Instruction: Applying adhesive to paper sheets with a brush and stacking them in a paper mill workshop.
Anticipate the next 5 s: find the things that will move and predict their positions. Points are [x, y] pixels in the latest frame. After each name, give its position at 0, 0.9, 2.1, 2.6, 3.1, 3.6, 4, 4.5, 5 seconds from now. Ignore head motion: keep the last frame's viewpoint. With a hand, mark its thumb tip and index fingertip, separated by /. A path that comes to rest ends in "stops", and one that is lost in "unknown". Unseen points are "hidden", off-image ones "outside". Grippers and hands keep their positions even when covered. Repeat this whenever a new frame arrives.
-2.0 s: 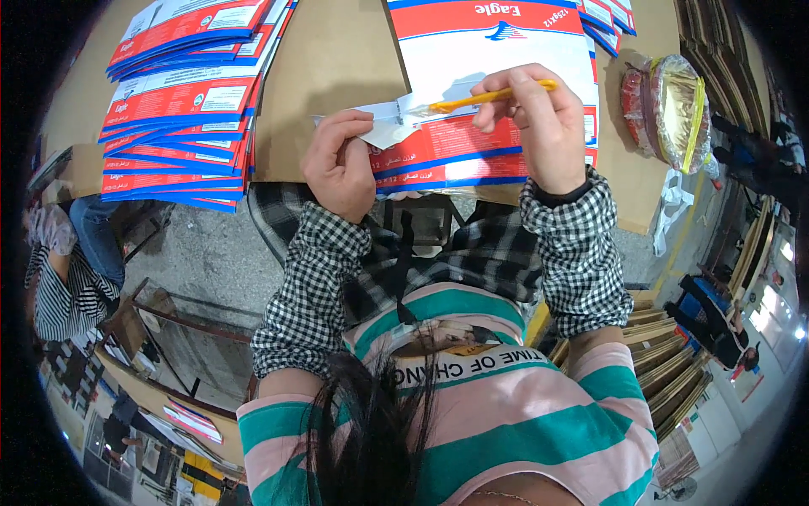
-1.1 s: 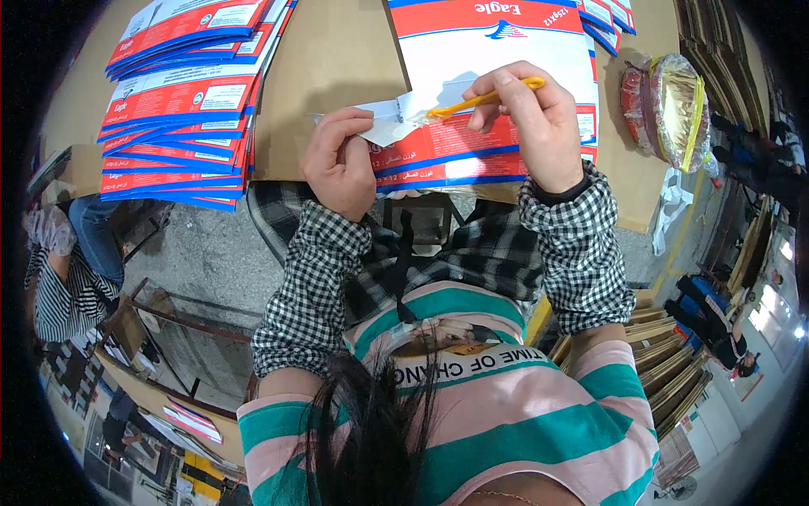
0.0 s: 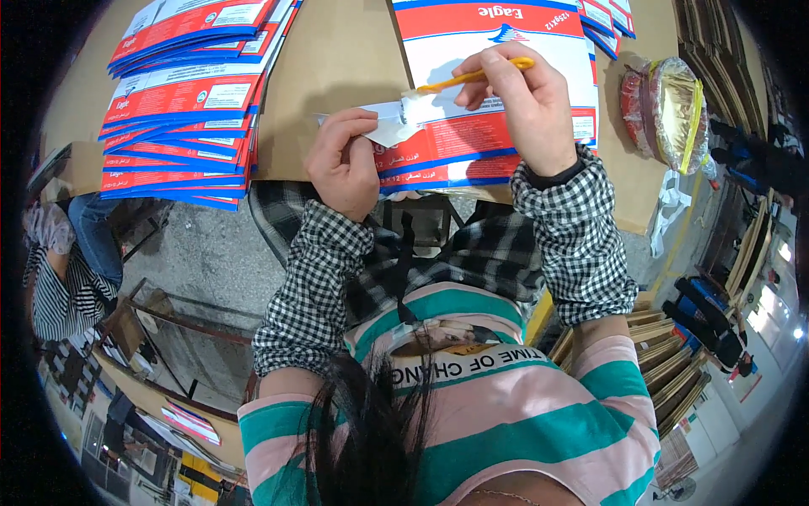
yellow glue brush: [468, 78] [468, 84] [453, 204] [492, 210] [418, 170] [420, 165] [421, 159] [436, 133] [512, 181]
red, white and blue Eagle carton sheet: [487, 61] [487, 65] [488, 74] [498, 74] [484, 57] [483, 60] [484, 55] [481, 61] [462, 67]
left hand: [358, 133]/[370, 125] [356, 126]/[367, 114] [372, 94]/[360, 75] [345, 103]/[338, 83] [364, 106]/[355, 78] [364, 107]/[354, 79] [366, 105]/[356, 79] [366, 108]/[358, 82] [328, 155]/[286, 144]
right hand: [485, 60]/[467, 69] [490, 67]/[472, 74] [459, 150]/[439, 157] [519, 162]/[498, 168] [434, 108]/[420, 132] [430, 114]/[419, 125] [432, 106]/[423, 119] [461, 83]/[438, 87] [549, 139]/[527, 138]

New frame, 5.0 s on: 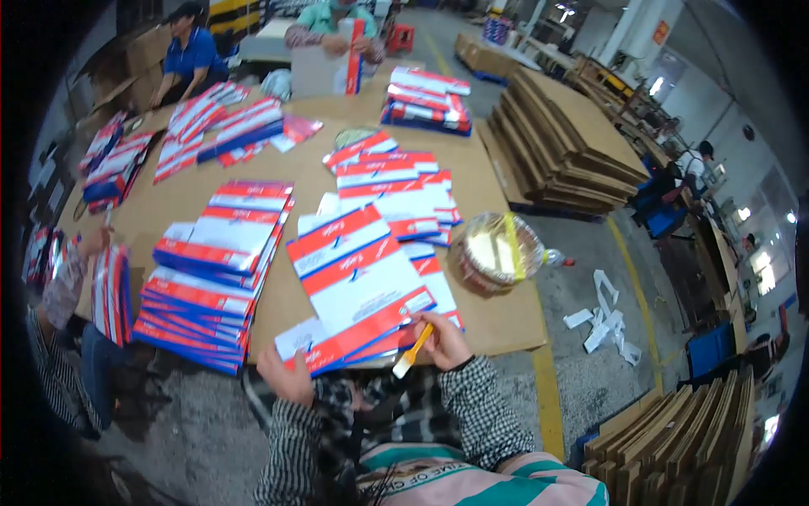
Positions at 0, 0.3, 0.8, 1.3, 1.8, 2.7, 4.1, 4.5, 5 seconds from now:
yellow glue brush: [415, 349] [415, 342] [442, 331] [438, 324] [423, 325] [461, 341] [409, 346] [414, 342] [369, 302]
red, white and blue Eagle carton sheet: [359, 286] [366, 281] [258, 225] [216, 220] [205, 228] [232, 238] stops
red, white and blue Eagle carton sheet: [389, 202] [389, 202] [389, 202] [389, 202] [389, 202] [362, 210] [361, 295] [363, 290] [352, 278]
left hand: [297, 355]/[270, 345] [299, 358]/[289, 359] [182, 281]/[188, 274] [144, 245]/[144, 249] [271, 235]/[254, 221] [323, 258]/[326, 238] [322, 322]/[316, 316] [309, 327]/[314, 322] [309, 331]/[315, 325]
right hand: [427, 312]/[413, 318] [433, 305]/[416, 309] [462, 286]/[443, 287] [454, 285]/[435, 287] [437, 284]/[422, 286] [482, 300]/[463, 301] [420, 313]/[404, 318] [429, 305]/[412, 310] [389, 282]/[379, 292]

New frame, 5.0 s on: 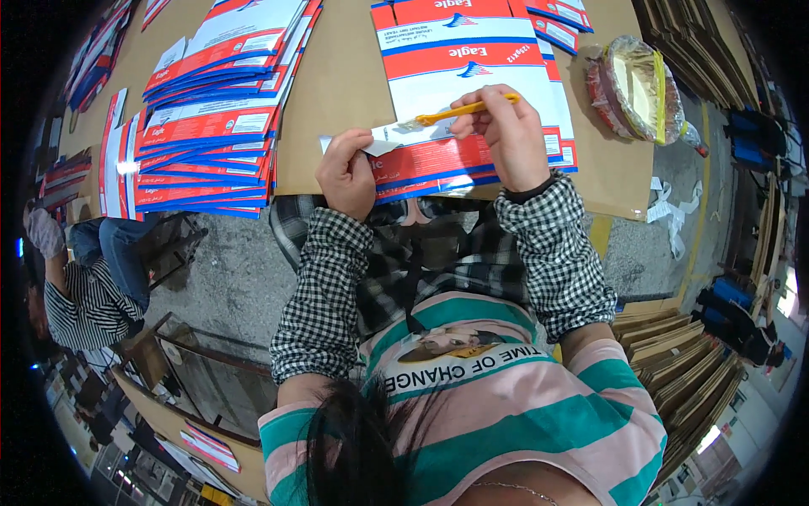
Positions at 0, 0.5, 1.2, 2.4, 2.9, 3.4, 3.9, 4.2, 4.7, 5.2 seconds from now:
yellow glue brush: [455, 113] [446, 128] [441, 130] [440, 136] [436, 138] [437, 132] [440, 134] [443, 126] [438, 115] [429, 114]
red, white and blue Eagle carton sheet: [465, 89] [453, 89] [448, 89] stops
right hand: [493, 89]/[473, 99] [475, 104]/[457, 115] [472, 105]/[454, 118] [458, 123]/[447, 133] [458, 123]/[445, 134] [464, 111]/[448, 124] [467, 108]/[451, 122] [469, 97]/[453, 109] [459, 90]/[446, 102] [446, 94]/[436, 107]

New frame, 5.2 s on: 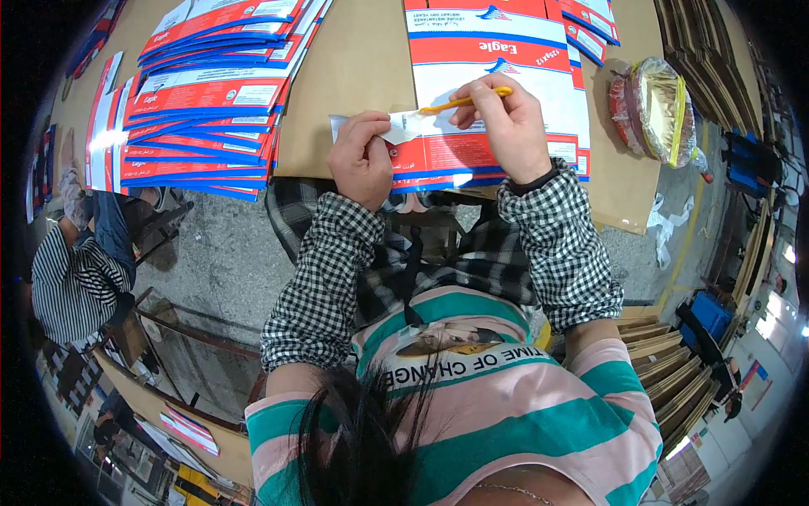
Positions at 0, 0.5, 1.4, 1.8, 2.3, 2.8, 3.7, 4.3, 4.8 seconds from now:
yellow glue brush: [455, 102] [469, 91] [612, 162] [625, 167] [631, 167] [664, 170] [634, 135] [642, 162] [646, 176]
red, white and blue Eagle carton sheet: [485, 80] [483, 79] [435, 88] [435, 86] [435, 94] outside outside stops
red, white and blue Eagle carton sheet: [587, 14] [587, 14] [587, 14] [587, 14] [587, 14] [587, 14] [587, 14] outside outside
right hand: [476, 86]/[462, 97] [496, 74]/[479, 83] [648, 175]/[633, 165] [661, 184]/[645, 172] [672, 191]/[653, 175] [705, 208]/[690, 195] [693, 169]/[670, 155] [690, 196]/[673, 182] [686, 207]/[672, 196]

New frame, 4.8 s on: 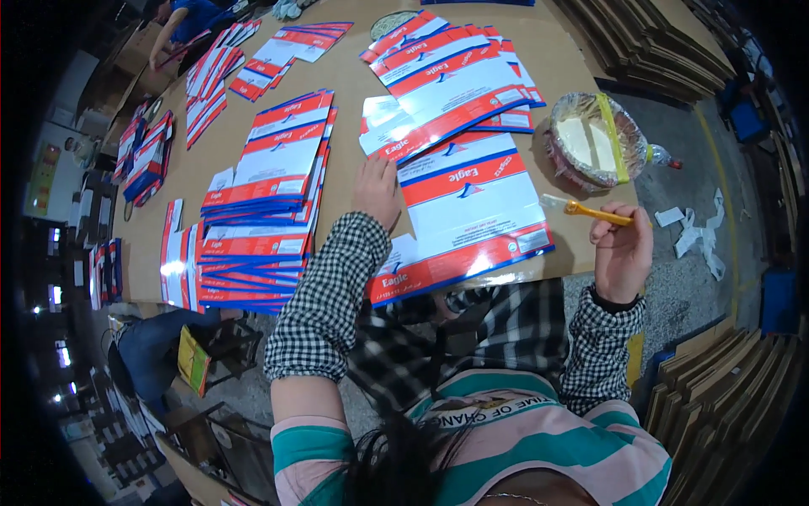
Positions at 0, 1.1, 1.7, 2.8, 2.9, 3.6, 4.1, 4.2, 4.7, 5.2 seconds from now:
yellow glue brush: [589, 213] [607, 228] [582, 221] [607, 134] [603, 134] [594, 130] [528, 172] [499, 182] [434, 208] [430, 213]
red, white and blue Eagle carton sheet: [449, 91] [431, 108] [442, 186] [443, 189] [445, 189] [441, 184] [444, 188] [448, 179] [450, 191] [450, 190]
left hand: [391, 191]/[393, 172] [395, 199]/[387, 171] [409, 272]/[381, 220] [387, 250]/[378, 238] [387, 250]/[379, 238] [384, 246]/[375, 231] [381, 247]/[379, 236] [381, 242]/[382, 233] [381, 252]/[387, 246] unknown
right hand: [644, 214]/[622, 213] [660, 235]/[640, 233] [642, 220]/[615, 219] [629, 121]/[621, 126] [620, 117]/[612, 124] [607, 116]/[597, 125] [572, 145]/[557, 154] [534, 151]/[522, 162] [452, 177]/[444, 191] [443, 182]/[438, 198]

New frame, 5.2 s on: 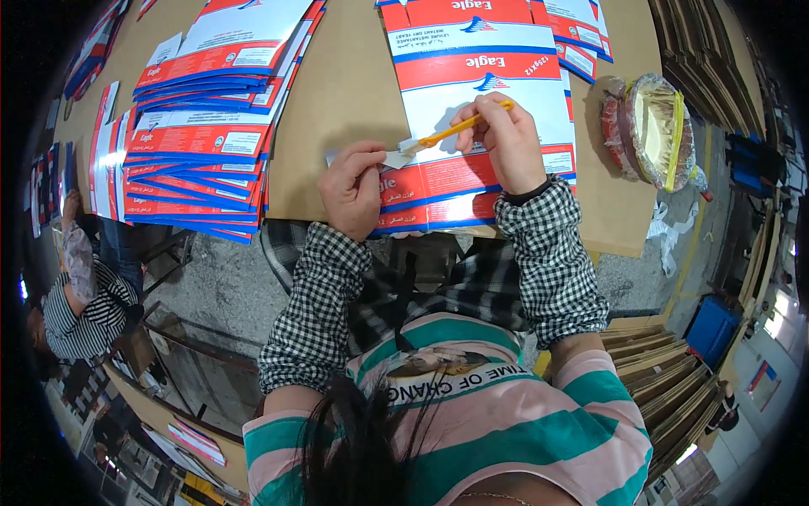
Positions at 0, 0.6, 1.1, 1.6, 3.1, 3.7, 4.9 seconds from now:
right hand: [484, 98]/[469, 114] [485, 103]/[468, 118] [483, 105]/[467, 119] [474, 113]/[462, 128] [472, 112]/[460, 123] [465, 111]/[455, 124] [482, 105]/[465, 103]

